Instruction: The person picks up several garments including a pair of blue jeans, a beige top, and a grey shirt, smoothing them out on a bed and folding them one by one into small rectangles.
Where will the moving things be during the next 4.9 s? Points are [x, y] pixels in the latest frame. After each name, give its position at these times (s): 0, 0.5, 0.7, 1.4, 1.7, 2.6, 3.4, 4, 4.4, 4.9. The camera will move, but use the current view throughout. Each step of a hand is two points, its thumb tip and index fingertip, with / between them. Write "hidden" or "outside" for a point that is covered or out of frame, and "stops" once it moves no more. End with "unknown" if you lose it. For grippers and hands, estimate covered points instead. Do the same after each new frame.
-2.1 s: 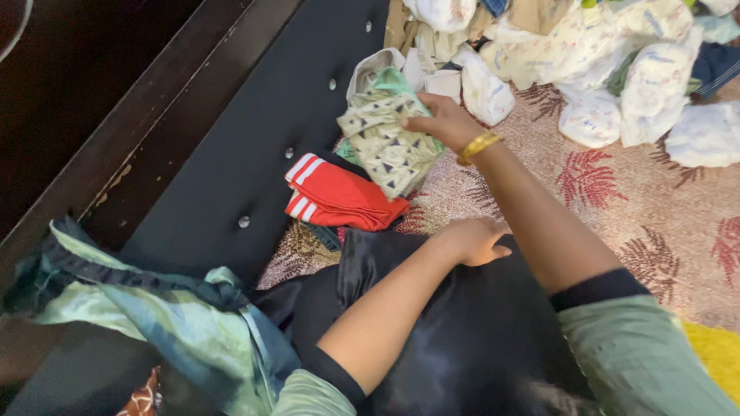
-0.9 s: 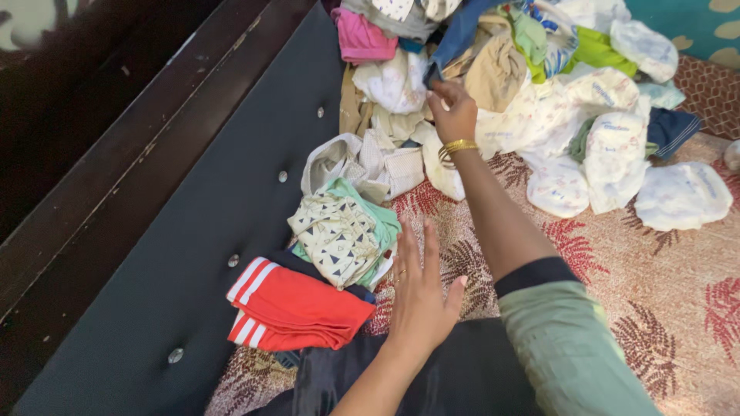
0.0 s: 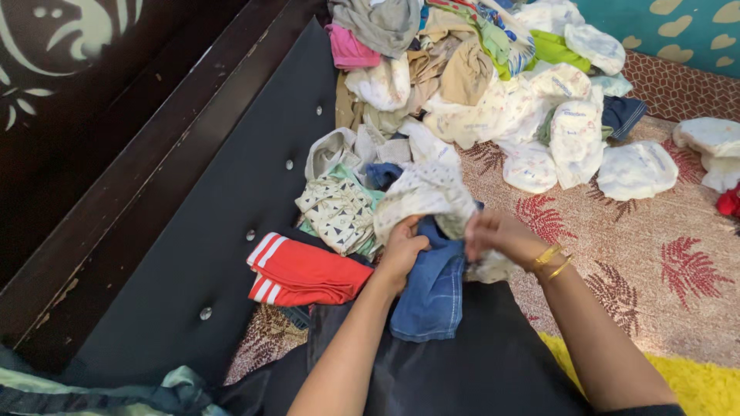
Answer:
small blue jeans: [431, 281] [429, 287] [430, 268] [438, 278] [457, 283] [554, 247] [471, 251] [470, 247] [467, 243] [465, 239]
white dotted shirt: [428, 199] [441, 199] [417, 78] [387, 102] stops
left hand: [429, 245]/[437, 213] [432, 259]/[444, 248] [432, 260]/[441, 249] [443, 269]/[451, 250] [454, 276]/[454, 262] [469, 285]/[476, 261] [431, 249]/[410, 229] [433, 220]/[410, 205] [427, 205]/[411, 203] [401, 210]/[410, 170]
right hand: [465, 237]/[466, 238] [474, 187]/[480, 178] [478, 42]/[491, 11] [471, 253]/[458, 267] [456, 258]/[439, 261] [627, 212]/[624, 192] [491, 242]/[481, 232] [530, 236]/[534, 224] [522, 228]/[524, 222] [576, 227]/[587, 218]

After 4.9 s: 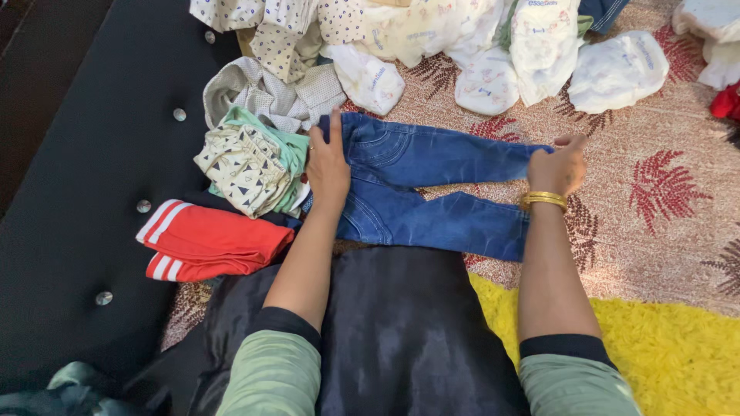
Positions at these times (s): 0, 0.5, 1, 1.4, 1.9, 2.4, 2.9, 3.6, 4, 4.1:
small blue jeans: [410, 185] [409, 184] [408, 183] [408, 186] [409, 178] [409, 178] [409, 178] [427, 167] [438, 147] [437, 146]
left hand: [332, 159]/[334, 110] [391, 160]/[377, 137] [393, 150]/[369, 118] [401, 163]/[376, 117] [387, 144]/[364, 108] [389, 155]/[370, 118] [345, 234]/[362, 204] [353, 180]/[344, 175] [359, 118]/[348, 115] [360, 110]/[349, 110]
right hand: [546, 155]/[559, 142] [524, 138]/[530, 159] [513, 144]/[534, 122] [531, 150]/[546, 136] [419, 162]/[425, 132] [489, 143]/[522, 116] [464, 259]/[453, 213] [508, 220]/[498, 206] [548, 133]/[549, 139] [544, 133]/[551, 136]

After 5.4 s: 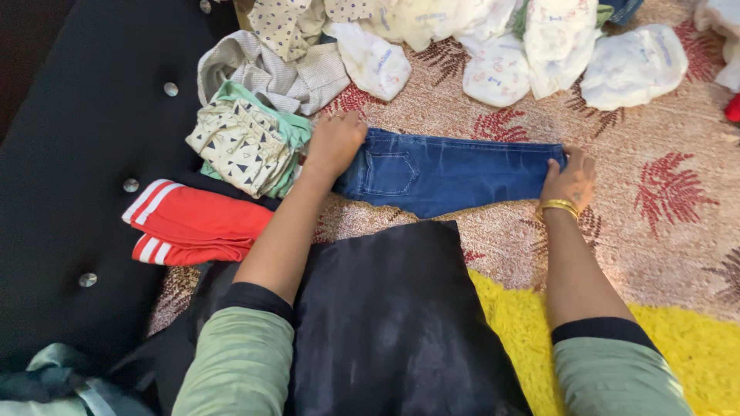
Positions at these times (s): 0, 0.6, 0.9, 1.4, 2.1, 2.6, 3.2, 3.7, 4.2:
small blue jeans: [445, 173] [439, 174] [440, 171] [440, 171] [432, 172] [401, 179] [398, 177] [407, 177] [413, 177]
left hand: [360, 135]/[357, 132] [435, 173]/[441, 148] [419, 197]/[423, 157] [415, 159]/[387, 113] [384, 246]/[372, 187] [388, 256]/[381, 201] [386, 253]/[379, 199] [389, 251]/[381, 197] [396, 253]/[387, 198]
right hand: [550, 163]/[567, 152] [448, 159]/[446, 140] [443, 186]/[457, 148] [508, 156]/[544, 130] [525, 154]/[549, 138] [418, 198]/[435, 186] [416, 182]/[434, 145] [464, 175]/[505, 155] [468, 180]/[482, 179]

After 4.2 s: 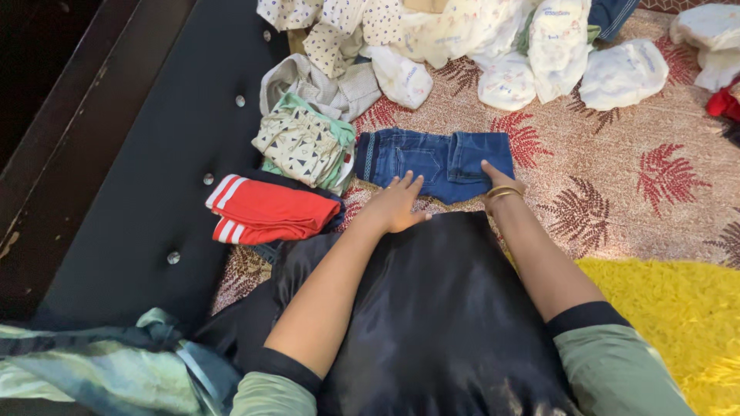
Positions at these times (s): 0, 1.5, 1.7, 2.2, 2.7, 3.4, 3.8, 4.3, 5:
small blue jeans: [434, 165] [424, 145] [422, 152] [416, 145] [416, 145] [406, 122] [252, 135] [249, 191] [240, 206]
left hand: [428, 219]/[417, 175] [415, 214]/[399, 175] [409, 208]/[394, 192] [402, 205]/[406, 167] [396, 203]/[400, 167] [413, 217]/[404, 194] [425, 201]/[413, 184] [427, 210]/[416, 188] [421, 198]/[412, 174]
right hand: [483, 163]/[493, 166] [405, 179]/[401, 140] [403, 187]/[402, 146] [413, 162]/[409, 125] [403, 162]/[407, 125] [426, 143]/[422, 114] [278, 179]/[264, 125] [239, 237]/[226, 193] [309, 183]/[298, 175]

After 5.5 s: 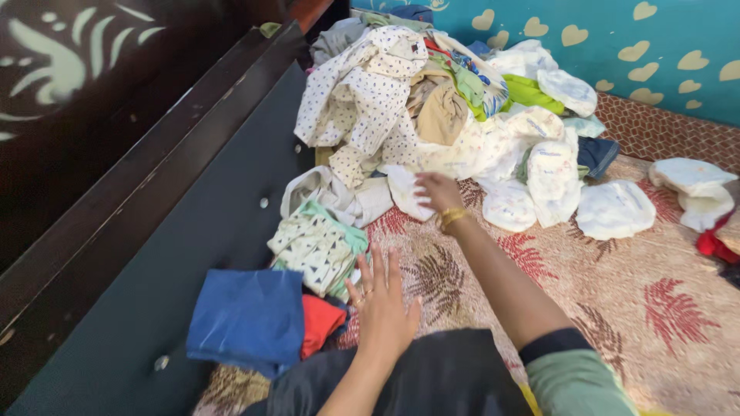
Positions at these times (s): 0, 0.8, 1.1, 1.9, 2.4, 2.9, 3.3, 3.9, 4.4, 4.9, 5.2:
beige top: [441, 109] [433, 106] [425, 225] [436, 347] [436, 334] [426, 318] [425, 280] [412, 300] [411, 297] [455, 293] [449, 256]
left hand: [418, 302]/[389, 250] [404, 273]/[398, 260] [398, 242]/[411, 234] [452, 341]/[445, 323] [440, 331]/[458, 302] [418, 277]/[426, 275] [373, 249]/[378, 242] [358, 260]/[359, 250] [357, 255]/[345, 244] [351, 239]/[368, 224] [402, 293]/[388, 265]
right hand: [421, 178]/[416, 175] [447, 135]/[449, 143] [426, 267]/[425, 267] [456, 297]/[459, 306] [459, 286]/[475, 258] [450, 310]/[435, 294] [485, 262]/[460, 257] [443, 321]/[439, 287] [446, 308]/[448, 297] [564, 276]/[560, 281] [518, 286]/[531, 269]

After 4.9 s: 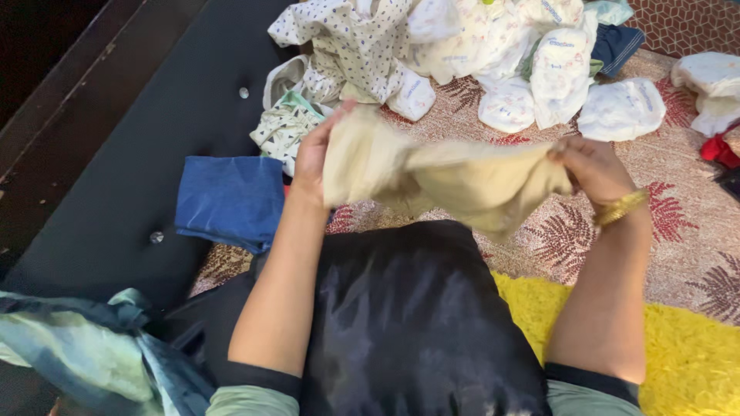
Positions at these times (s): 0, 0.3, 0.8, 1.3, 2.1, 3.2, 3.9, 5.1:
beige top: [439, 173] [441, 153] [439, 156] [429, 173] [428, 179] [431, 168] [436, 165] [438, 155]
left hand: [340, 112]/[357, 98] [393, 185]/[381, 160] [388, 187]/[371, 179] [348, 184]/[346, 180] [410, 144]/[391, 110] [389, 232]/[376, 228] [378, 145]/[376, 141] [366, 154]/[366, 146]
right hand: [547, 162]/[542, 168] [505, 182]/[521, 169] [500, 190]/[511, 189] [510, 222]/[520, 208] [447, 147]/[463, 120] [477, 228]/[483, 199] [494, 193]/[501, 189] [500, 182]/[507, 171]

